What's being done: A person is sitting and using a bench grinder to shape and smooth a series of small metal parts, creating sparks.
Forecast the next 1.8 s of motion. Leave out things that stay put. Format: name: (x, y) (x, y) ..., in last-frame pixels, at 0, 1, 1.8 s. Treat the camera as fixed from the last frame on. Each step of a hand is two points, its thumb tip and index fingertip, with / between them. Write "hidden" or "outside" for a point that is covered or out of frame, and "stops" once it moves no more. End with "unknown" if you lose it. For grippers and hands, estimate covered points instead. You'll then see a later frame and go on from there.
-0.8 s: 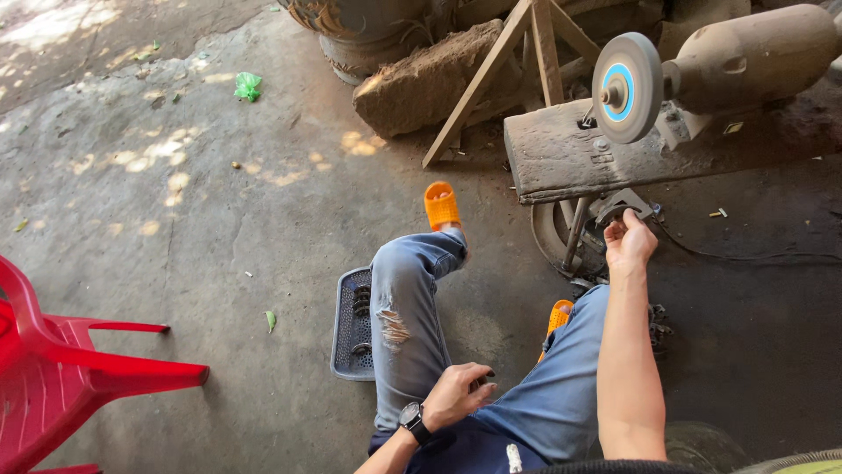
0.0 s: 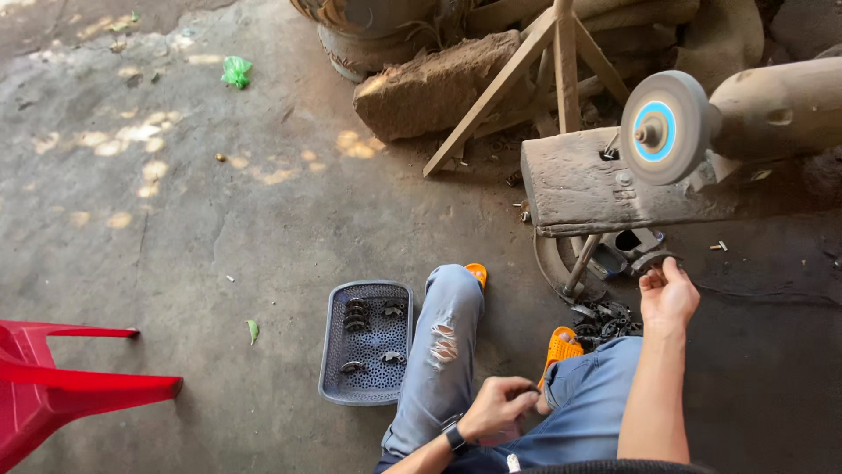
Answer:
curved metal brake shoe: (654, 261) (603, 258) (602, 257)
left hand: (536, 395)/(536, 403) (602, 282)/(593, 279) (593, 281)/(585, 275)
right hand: (665, 260)/(666, 267) (612, 254)/(611, 252) (613, 249)/(613, 250)

